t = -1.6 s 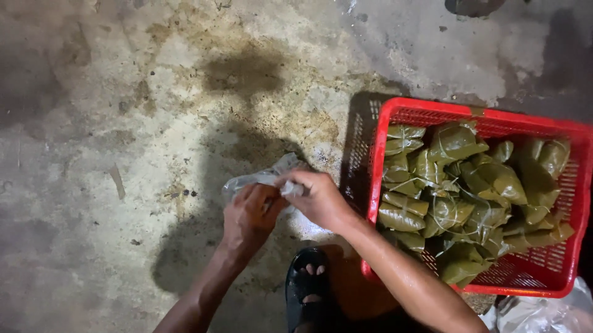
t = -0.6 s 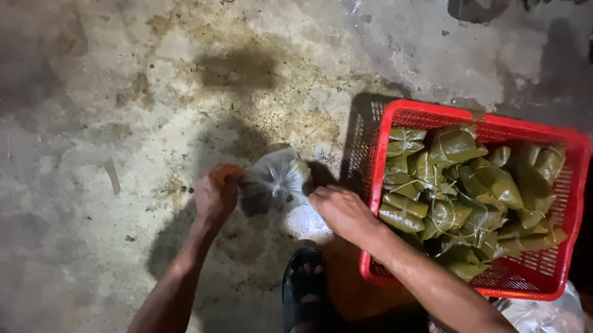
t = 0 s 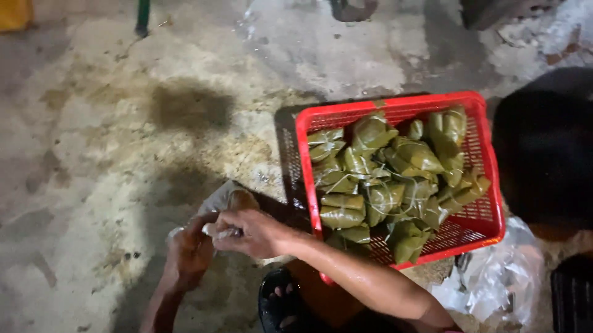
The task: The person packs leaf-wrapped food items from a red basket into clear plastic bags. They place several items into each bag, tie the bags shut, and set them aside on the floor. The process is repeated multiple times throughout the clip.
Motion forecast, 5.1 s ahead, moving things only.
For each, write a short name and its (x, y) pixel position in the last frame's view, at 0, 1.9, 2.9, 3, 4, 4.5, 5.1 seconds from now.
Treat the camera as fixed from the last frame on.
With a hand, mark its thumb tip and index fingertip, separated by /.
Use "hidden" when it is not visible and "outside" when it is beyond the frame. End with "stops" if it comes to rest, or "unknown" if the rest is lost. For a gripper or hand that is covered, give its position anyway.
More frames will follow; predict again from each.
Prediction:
clear plastic bag of leaf-wrapped parcels: (221, 211) (221, 210) (216, 216) (216, 213) (226, 209) (322, 38) (377, 64)
left hand: (206, 233)/(213, 212) (214, 237)/(210, 237) (217, 228)/(213, 224) (217, 234)/(214, 231) (218, 208)/(217, 206) (322, 31)/(306, 35) (391, 61)/(393, 44)
right hand: (216, 241)/(221, 237) (248, 222)/(256, 238) (221, 222)/(222, 220) (221, 220)/(223, 218) (402, 259)/(398, 249) (488, 240)/(488, 228) (554, 263)/(549, 265)

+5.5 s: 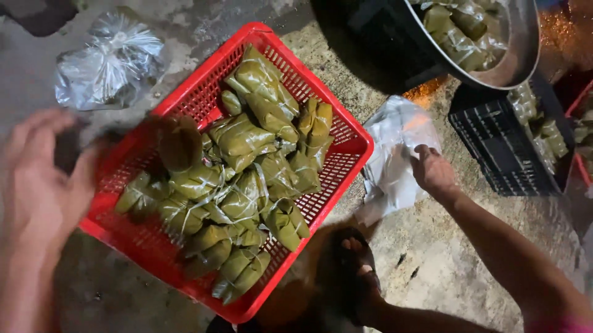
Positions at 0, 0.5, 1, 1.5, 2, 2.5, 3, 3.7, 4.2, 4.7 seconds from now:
clear plastic bag: hidden (402, 159) (400, 171) (300, 260) (207, 237) (200, 231) outside outside outside outside
left hand: (92, 145)/(69, 115) (109, 209)/(91, 183) (156, 208)/(143, 180) (273, 273)/(259, 232) (114, 299)/(64, 297) (140, 290)/(142, 310) outside outside outside outside
right hand: (408, 153)/(416, 156) (416, 156)/(425, 159) (413, 157)/(418, 157) (334, 240)/(345, 220) (263, 173)/(231, 154) (240, 168)/(212, 140) outside/(114, 311) (133, 224)/(113, 204) (154, 256)/(92, 284) (74, 304)/(3, 332)

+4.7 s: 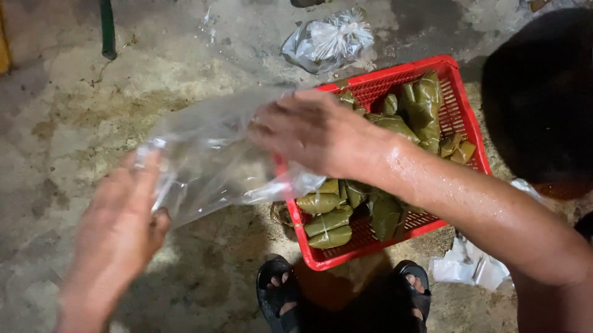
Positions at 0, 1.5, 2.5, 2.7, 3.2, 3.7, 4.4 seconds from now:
clear plastic bag: (227, 157) (234, 203) (215, 212) (212, 202) (222, 208) (225, 208) (219, 208)
leaf-wrapped parcel: hidden (338, 116) (243, 189) (242, 185) (239, 191) stops
leaf-wrapped parcel: (391, 127) (391, 127) (391, 127) (391, 127) (379, 134) (383, 115) (212, 207)
left hand: (181, 193)/(153, 141) (198, 253)/(198, 213) (178, 264)/(182, 219) (183, 257)/(179, 214) (186, 256)/(182, 216) (188, 231)/(184, 220) (166, 243)/(178, 226)
right hand: (288, 154)/(248, 144) (325, 136)/(356, 88) (226, 209)/(246, 167) (223, 219)/(231, 179) (363, 165)/(363, 117) (376, 133)/(383, 97) (194, 224)/(190, 204)

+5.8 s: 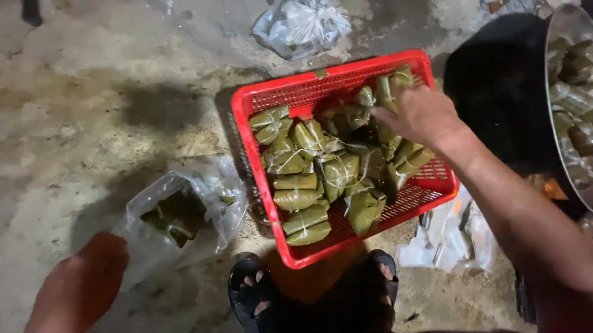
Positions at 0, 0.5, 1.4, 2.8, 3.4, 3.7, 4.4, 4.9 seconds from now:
clear plastic bag: (183, 215) (187, 214) (186, 210) (157, 225) (163, 208) (166, 209) (185, 207) (165, 212)
leaf-wrapped parcel: (393, 120) (406, 116) (180, 199) hidden hidden hidden hidden hidden
left hand: (113, 253)/(114, 253) (123, 247)/(127, 250) (131, 248)/(135, 238) (102, 257)/(110, 237) (184, 217)/(184, 214) (162, 214)/(160, 211) (169, 206)/(169, 198) (172, 219)/(171, 217)
right hand: (364, 122)/(386, 123) (410, 115)/(421, 94) (195, 215)/(174, 201) (211, 202)/(204, 206) (207, 222)/(164, 200) (182, 217)/(175, 226) (196, 217)/(192, 215) (161, 197)/(155, 205)

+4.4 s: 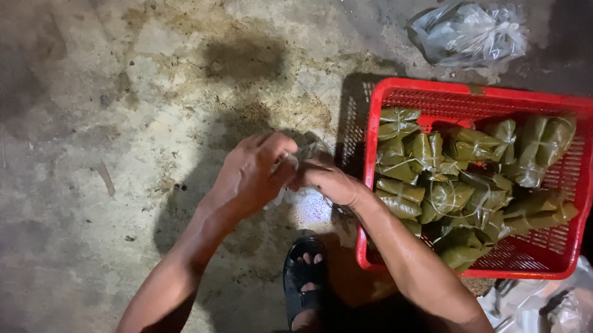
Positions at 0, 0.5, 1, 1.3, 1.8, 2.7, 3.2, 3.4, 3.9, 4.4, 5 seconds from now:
clear plastic bag: (298, 171) (286, 169) (294, 161) (282, 171) (291, 168) (319, 157) (308, 163) (290, 166) (298, 168) (302, 166) (302, 171)
left hand: (299, 166)/(301, 159) (288, 178)/(288, 175) (290, 169)/(284, 149) (285, 152)/(293, 167) (253, 145)/(255, 153) (297, 159)/(305, 151) (297, 162)/(300, 155) (301, 176)/(303, 171) (294, 167)/(301, 175) (298, 179)/(295, 178) (293, 160)/(290, 167)
right hand: (298, 183)/(291, 179) (289, 155)/(282, 160) (297, 166)/(298, 165) (296, 160)/(296, 164) (325, 191)/(327, 190) (295, 177)/(290, 177) (322, 146)/(327, 134) (303, 149)/(314, 125) (312, 180)/(313, 177) (325, 193)/(322, 196) (306, 161)/(299, 161)

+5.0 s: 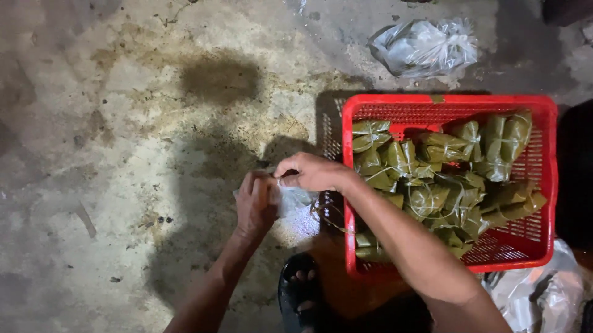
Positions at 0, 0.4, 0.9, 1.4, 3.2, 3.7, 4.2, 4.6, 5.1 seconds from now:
clear plastic bag: (283, 192) (277, 192) (283, 183) (292, 148) (358, 67) stops
empty clear plastic bag: hidden hidden hidden hidden (572, 311) (539, 292) (544, 293) (569, 309) outside
left hand: (273, 182)/(270, 189) (274, 196)/(275, 197) (300, 207)/(282, 192) (285, 129)/(286, 141) (405, 161)/(414, 130) (383, 174)/(392, 149) (351, 184)/(380, 159) (356, 198)/(395, 172) outside
right hand: (285, 183)/(279, 182) (291, 200)/(291, 197) (312, 205)/(317, 195) (540, 282)/(540, 265) outside/(590, 321) (540, 282)/(534, 284) (546, 282)/(549, 292) outside outside

